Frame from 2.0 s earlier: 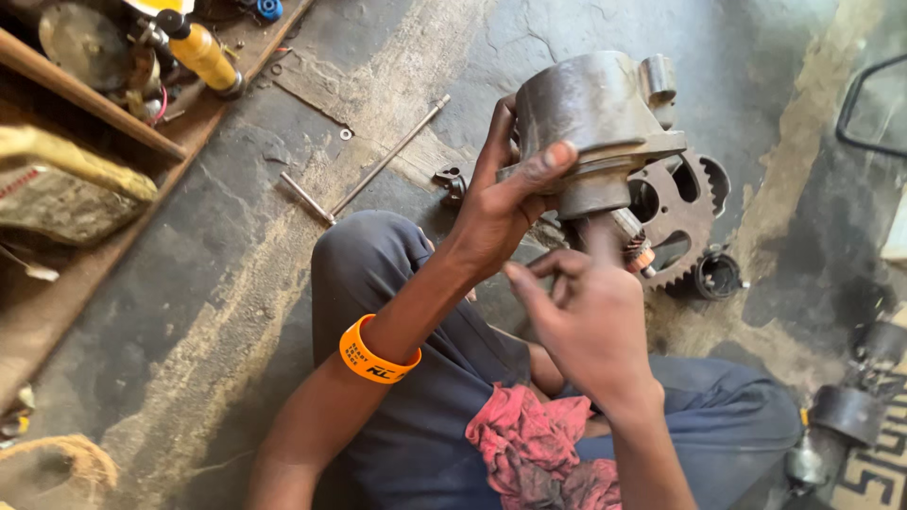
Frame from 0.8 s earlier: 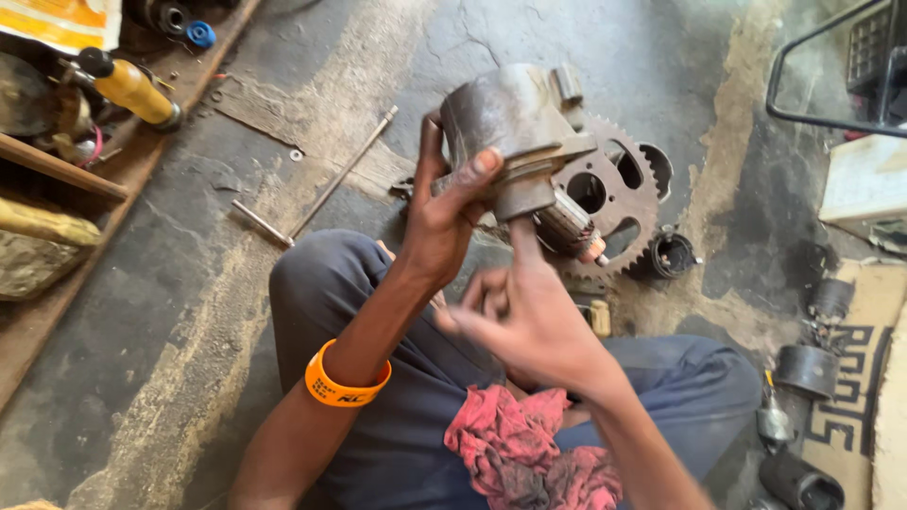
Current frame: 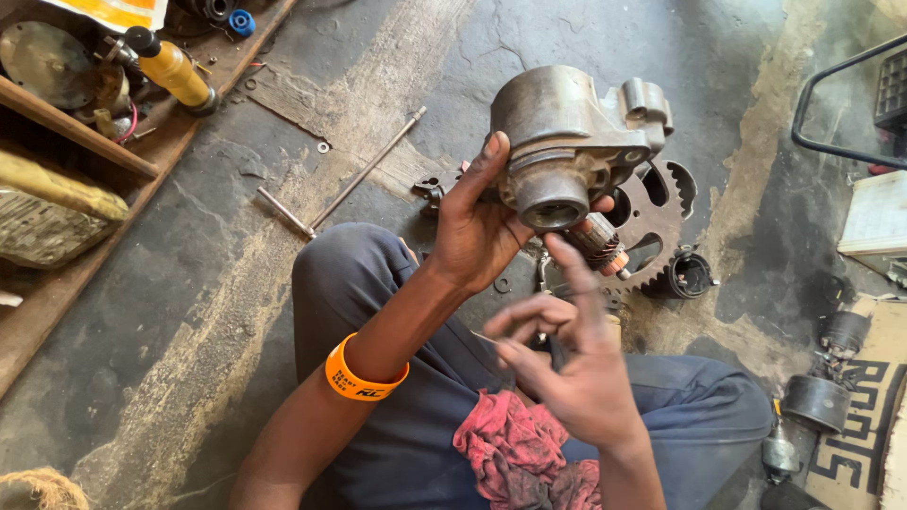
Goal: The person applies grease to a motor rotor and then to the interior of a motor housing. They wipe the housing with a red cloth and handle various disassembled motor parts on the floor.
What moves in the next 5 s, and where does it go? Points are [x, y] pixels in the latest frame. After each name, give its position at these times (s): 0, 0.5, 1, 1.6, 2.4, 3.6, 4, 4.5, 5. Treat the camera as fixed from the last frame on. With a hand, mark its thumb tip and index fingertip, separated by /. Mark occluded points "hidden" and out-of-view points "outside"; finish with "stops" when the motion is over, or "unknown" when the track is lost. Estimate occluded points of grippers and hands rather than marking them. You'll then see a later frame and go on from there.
grey cast metal motor housing: [570, 142] [579, 154] [568, 138] [544, 136] [539, 139] [541, 140] [536, 141] [543, 144] [551, 147]
left hand: [489, 136]/[567, 127] [503, 142]/[585, 150] [489, 134]/[575, 134] [497, 136]/[523, 113] [507, 146]/[479, 119] [523, 147]/[462, 122] [515, 147]/[462, 124] [515, 159]/[471, 130] [530, 170]/[466, 130]
right hand: [503, 350]/[557, 238] [689, 292]/[547, 225] [644, 351]/[570, 247] [538, 315]/[595, 225] [521, 301]/[578, 206] [504, 284]/[560, 197] [514, 327]/[574, 219] [546, 314]/[553, 208] [513, 328]/[564, 222]

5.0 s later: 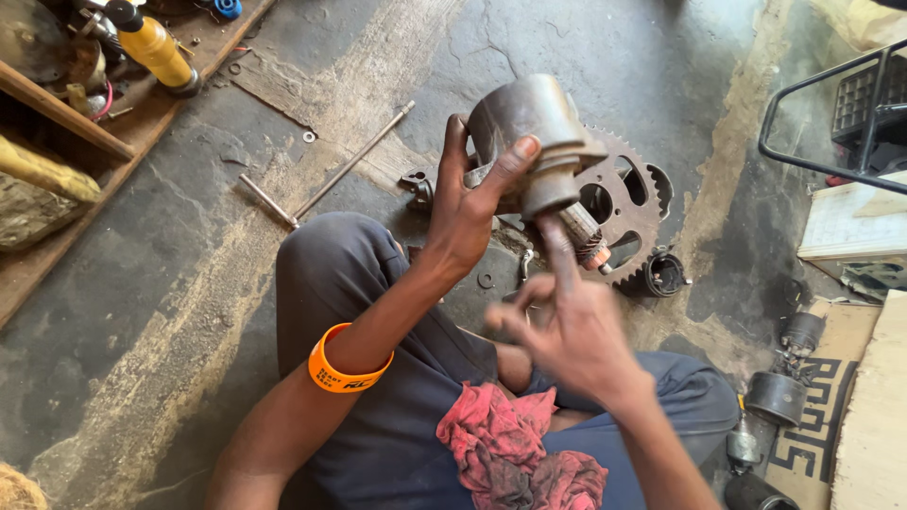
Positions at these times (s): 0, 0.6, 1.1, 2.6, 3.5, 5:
grey cast metal motor housing: [536, 142] [500, 120] [511, 119] [621, 209] [622, 315] [574, 327]
left hand: [517, 160]/[453, 125] [484, 135]/[426, 114] [483, 147]/[427, 95] [564, 281]/[573, 260] [582, 260]/[618, 245] [598, 279]/[587, 298]
right hand: [497, 316]/[547, 213] [480, 336]/[514, 245] [471, 300]/[537, 192] [641, 372]/[639, 329] [589, 375]/[701, 356] [530, 414]/[566, 401]

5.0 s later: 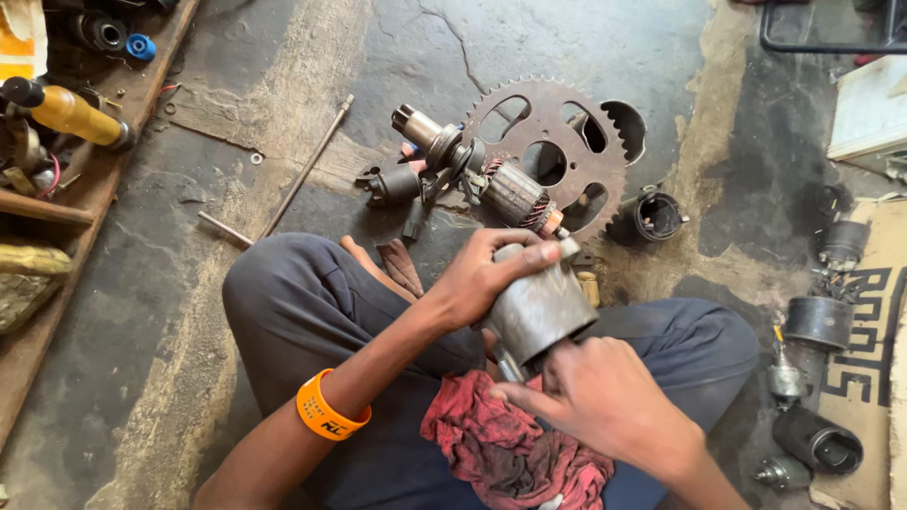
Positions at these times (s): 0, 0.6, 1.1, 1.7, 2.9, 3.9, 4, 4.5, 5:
grey cast metal motor housing: [540, 305] [532, 299] [531, 300] [530, 299] [680, 205] [582, 146] stops
red cloth rag: [507, 450] [507, 450] [507, 450] [507, 450] [507, 450] [507, 450] [507, 450] [544, 400] [517, 411]
left hand: [549, 252]/[554, 268] [542, 242]/[550, 254] [521, 224]/[549, 241] [476, 192]/[541, 225] [447, 221]/[489, 193] [333, 206]/[380, 224] [441, 295]/[444, 288] [548, 373]/[553, 350] [569, 334]/[517, 279]
right hand: [512, 398]/[554, 376] [504, 401]/[506, 385] [736, 413]/[618, 355] [578, 441]/[601, 344] [733, 263]/[794, 198] [636, 214]/[696, 151] [666, 269]/[706, 213] [606, 422]/[571, 385] [534, 399]/[517, 366]

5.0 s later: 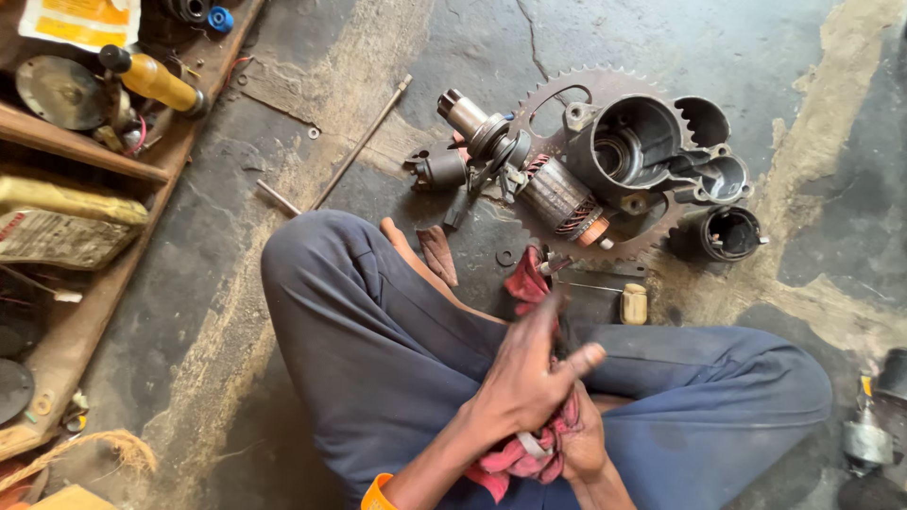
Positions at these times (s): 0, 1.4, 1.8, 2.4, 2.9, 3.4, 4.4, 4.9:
red cloth rag: [536, 418] [527, 344] [541, 366] [541, 366] [541, 366] [541, 366] [541, 366] [623, 401]
dark cylindrical motor casing: [723, 234] [723, 234] [723, 234] [732, 228] [726, 240] [724, 242] [565, 319] [551, 310]
left hand: [603, 350]/[557, 282] [496, 171]/[540, 95] [456, 137]/[419, 73] [428, 148]/[403, 126] [458, 156]/[449, 144] [465, 167]/[465, 174] [584, 363]/[568, 292] [565, 358]/[557, 276]
right hand: [560, 407]/[548, 370] [528, 370]/[533, 337] [681, 299]/[677, 295] [700, 243]/[779, 211] [692, 253]/[760, 217] [702, 247]/[783, 226] [626, 343]/[644, 312] [669, 388]/[663, 377]

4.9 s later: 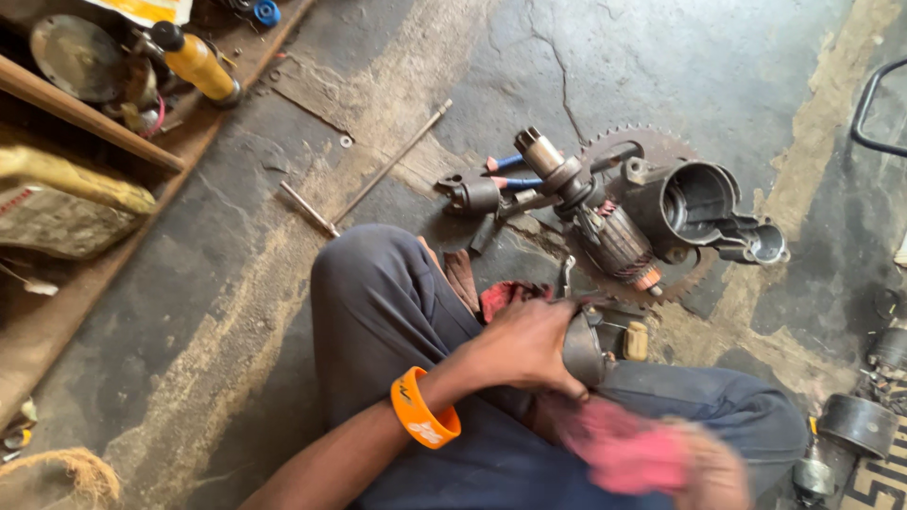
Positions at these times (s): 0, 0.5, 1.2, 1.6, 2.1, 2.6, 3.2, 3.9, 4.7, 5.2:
red cloth rag: [616, 442] outside [619, 452] outside [598, 362] [682, 508] [505, 411] [502, 384] [584, 441] [668, 435]
dark cylindrical motor casing: [578, 348] [616, 394] [530, 293] [539, 303] [527, 285] [521, 286] [529, 283] [531, 281] [521, 282] [519, 280]
left hand: [579, 396]/[571, 316] [596, 443]/[628, 358] [512, 263]/[549, 268] [525, 267]/[560, 268] [497, 251]/[542, 251] [485, 241]/[540, 249] [516, 257]/[525, 244] [517, 253]/[534, 251] [471, 249]/[539, 234] [482, 244]/[542, 240]
right hand: [650, 431]/[643, 420] [669, 398]/[649, 395] [679, 430]/[665, 433] [742, 457]/[715, 462] [582, 401]/[600, 389] [625, 403]/[633, 375] [509, 354]/[517, 315] [514, 323]/[512, 323] [600, 391]/[580, 368] [742, 426]/[734, 381]

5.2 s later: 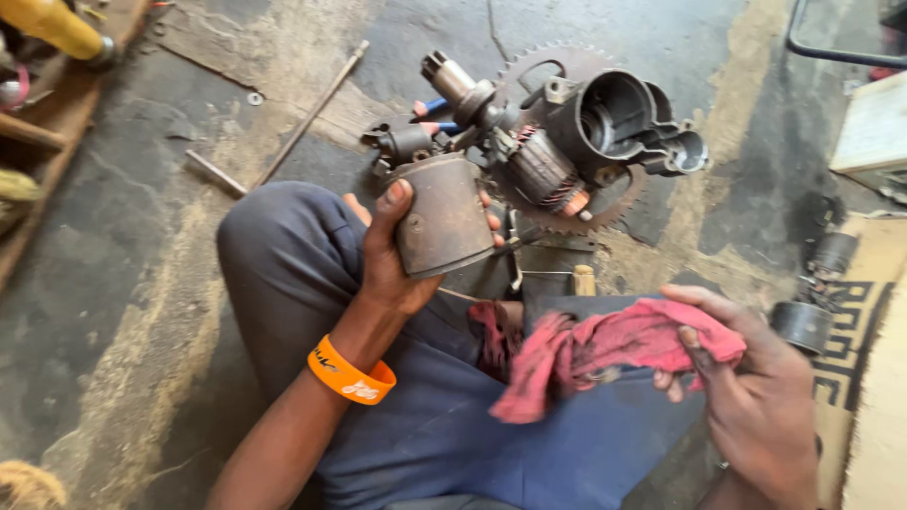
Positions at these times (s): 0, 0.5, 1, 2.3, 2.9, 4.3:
red cloth rag: [602, 350] [692, 350] [593, 341] [506, 344] [500, 329] [490, 323]
dark cylindrical motor casing: [441, 215] [450, 214] [450, 222] [468, 219] [464, 213] [449, 214]
left hand: [398, 183]/[468, 172] [410, 186]/[472, 175] [416, 187]/[469, 175] [457, 202]/[476, 185] [452, 196]/[466, 177] [430, 194]/[454, 191]
right hand: [682, 330]/[673, 288] [721, 367]/[711, 335] [669, 351]/[645, 325] [461, 284]/[462, 268] [456, 269]/[454, 253] [441, 270]/[455, 249]

